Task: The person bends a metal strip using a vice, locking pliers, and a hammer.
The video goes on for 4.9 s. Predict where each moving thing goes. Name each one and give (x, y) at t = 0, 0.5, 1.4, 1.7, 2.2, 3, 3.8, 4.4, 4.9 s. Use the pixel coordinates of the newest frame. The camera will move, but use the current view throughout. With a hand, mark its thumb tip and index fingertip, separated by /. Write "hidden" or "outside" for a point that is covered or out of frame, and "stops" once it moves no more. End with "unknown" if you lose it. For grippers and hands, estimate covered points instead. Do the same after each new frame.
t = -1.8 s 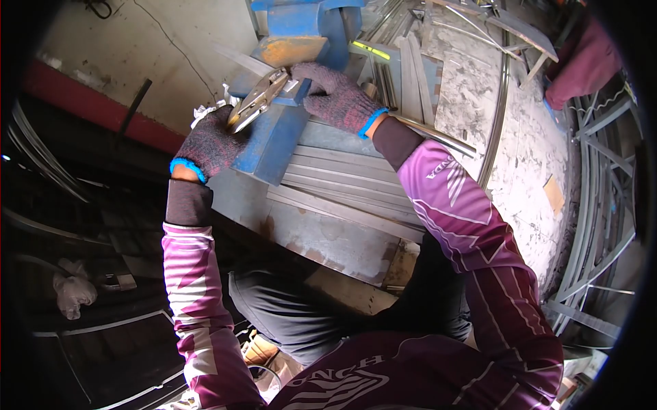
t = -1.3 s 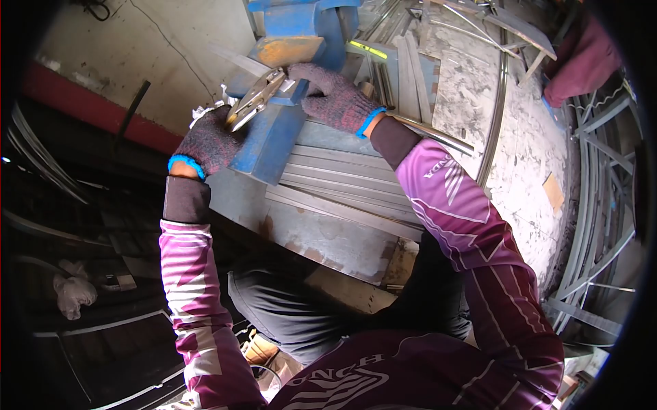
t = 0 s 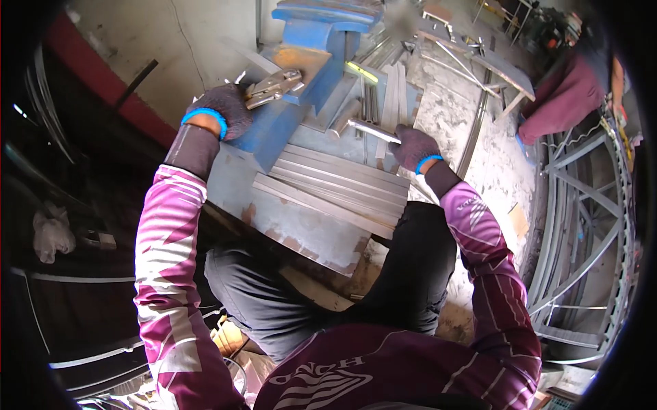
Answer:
steel hammer with tubular handle: (386, 135) (391, 52) (335, 81) (309, 83) (329, 95) (428, 98) (433, 103) (379, 95) (354, 60)
flat metal strip: (269, 67) (258, 63) (264, 65) (259, 64) (274, 72) stops
right hand: (392, 144)/(400, 137) (378, 44)/(377, 41) (310, 87)/(318, 77) (290, 89)/(301, 83) (308, 101)/(315, 96) (408, 81)/(407, 84) (413, 82)/(414, 86) (361, 78)/(359, 84) (330, 62)/(346, 62)

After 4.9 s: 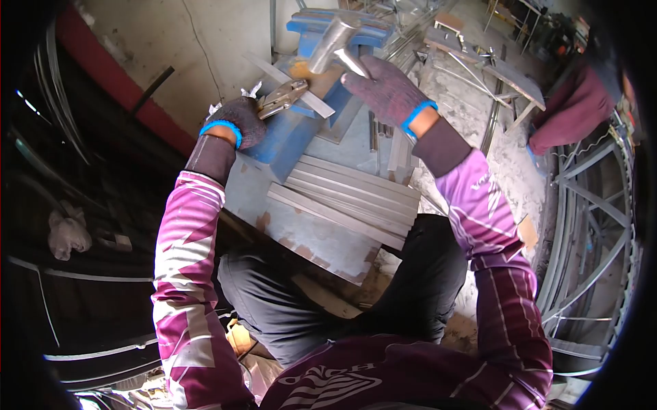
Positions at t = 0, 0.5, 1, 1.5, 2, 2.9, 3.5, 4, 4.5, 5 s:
metal locking pliers: (280, 98) (281, 98) (280, 101) (277, 100) (272, 101) (275, 100) (277, 96) (277, 94) (278, 99) (263, 94)
steel hammer with tubular handle: (368, 78) (329, 48) (345, 119) (376, 159) (375, 157) (374, 158) (397, 133) (347, 33) (377, 125) (376, 148)
flat metal strip: (294, 87) (295, 90) (293, 87) (313, 104) (316, 107) (317, 105) (314, 104) (314, 105) (309, 101) (318, 113)
right hand: (345, 78)/(360, 78) (310, 52)/(321, 41) (319, 112)/(329, 120) (358, 141)/(363, 150) (359, 138)/(359, 148) (357, 139)/(355, 150) (385, 106)/(384, 116) (302, 23)/(313, 18) (348, 129)/(357, 115) (355, 150)/(360, 141)

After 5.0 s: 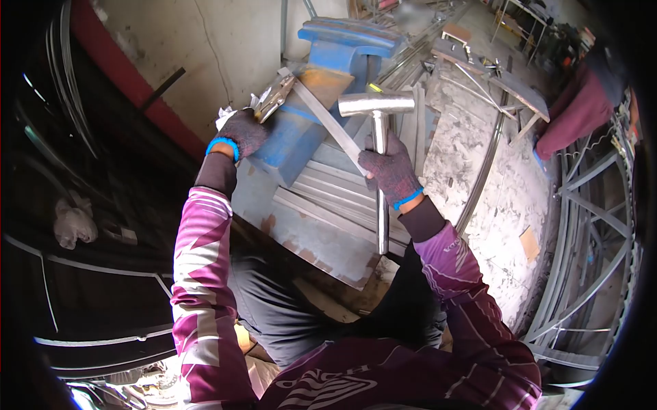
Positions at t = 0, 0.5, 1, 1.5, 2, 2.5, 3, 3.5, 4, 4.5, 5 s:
metal locking pliers: (273, 99) (285, 104) (285, 100) (285, 100) (285, 99) (288, 96) (289, 96) (289, 100) (273, 92) (282, 98) (283, 98)
steel hammer with tubular handle: (381, 156) (392, 181) (391, 185) (388, 185) (388, 184) (408, 152) (357, 55) (384, 150) (378, 175) stops
flat metal strip: (326, 120) (336, 133) (339, 138) (338, 139) (338, 138) (339, 139) (341, 137) (339, 136) (345, 154) stops
left hand: (264, 129)/(255, 124) (269, 126)/(258, 123) (273, 122)/(261, 117) (270, 122)/(262, 116) (268, 120)/(262, 116) (266, 118)/(261, 111) (264, 117)/(263, 108) (266, 124)/(261, 115) stops
right hand: (361, 157)/(366, 149) (374, 185)/(379, 171) (374, 185)/(379, 176) (372, 186)/(375, 177) (372, 187)/(375, 177) (388, 141)/(396, 142) (319, 55)/(324, 28) (355, 149)/(368, 143) (360, 176)/(364, 163) (364, 179)/(367, 166) (363, 175)/(369, 169)

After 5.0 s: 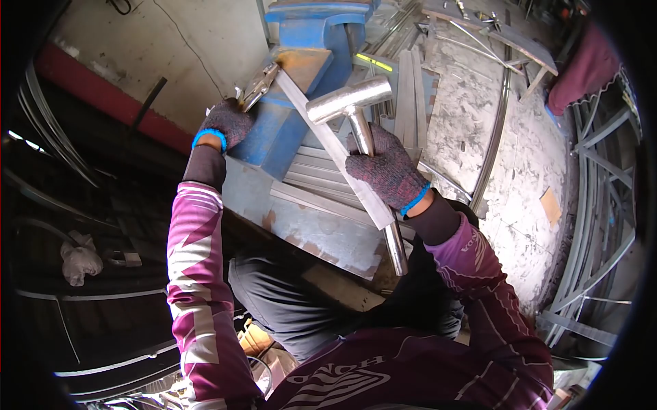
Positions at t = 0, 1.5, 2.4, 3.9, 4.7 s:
steel hammer with tubular handle: (368, 159) (390, 121) (353, 90) (434, 102) (396, 112)
left hand: (247, 113)/(236, 113) (238, 111)/(236, 105) (237, 116)/(235, 105) (257, 114)/(243, 100) (254, 113)/(241, 100)
right hand: (347, 161)/(355, 152) (362, 109)/(371, 101) (323, 92)/(337, 68) (419, 98)/(428, 89) (377, 114)/(376, 103)

